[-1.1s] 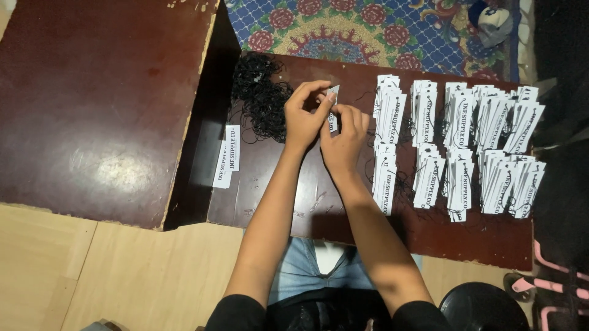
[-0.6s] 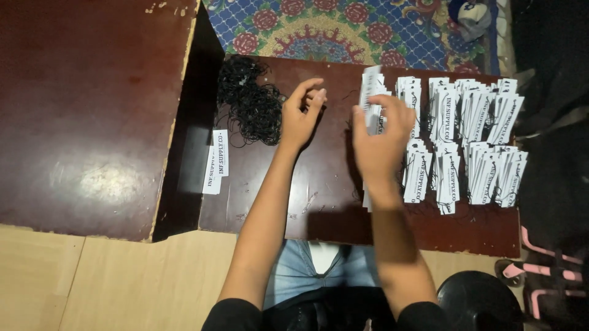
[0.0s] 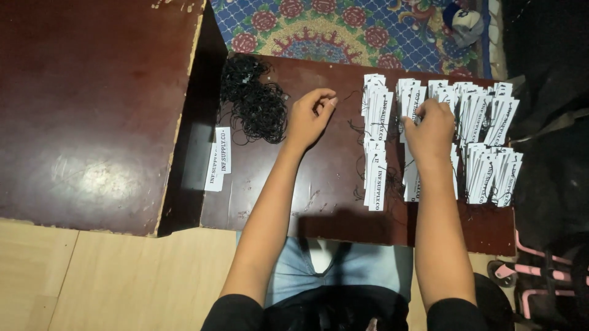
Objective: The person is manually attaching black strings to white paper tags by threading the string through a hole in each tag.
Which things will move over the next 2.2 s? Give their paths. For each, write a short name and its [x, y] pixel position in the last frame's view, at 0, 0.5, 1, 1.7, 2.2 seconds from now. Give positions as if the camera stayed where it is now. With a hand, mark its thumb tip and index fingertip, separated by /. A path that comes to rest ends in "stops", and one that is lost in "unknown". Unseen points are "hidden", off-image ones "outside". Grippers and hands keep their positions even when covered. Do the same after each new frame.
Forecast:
thin black string: hidden hidden hidden [311, 99] [326, 112]
left hand: [335, 100]/[334, 94] [335, 112]/[337, 108] [320, 115]/[322, 106] [337, 115]/[334, 118] [299, 79]/[316, 82]
right hand: [407, 120]/[418, 116] [362, 100]/[367, 97] [291, 100]/[288, 94] [329, 100]/[329, 96] [343, 107]/[338, 107]

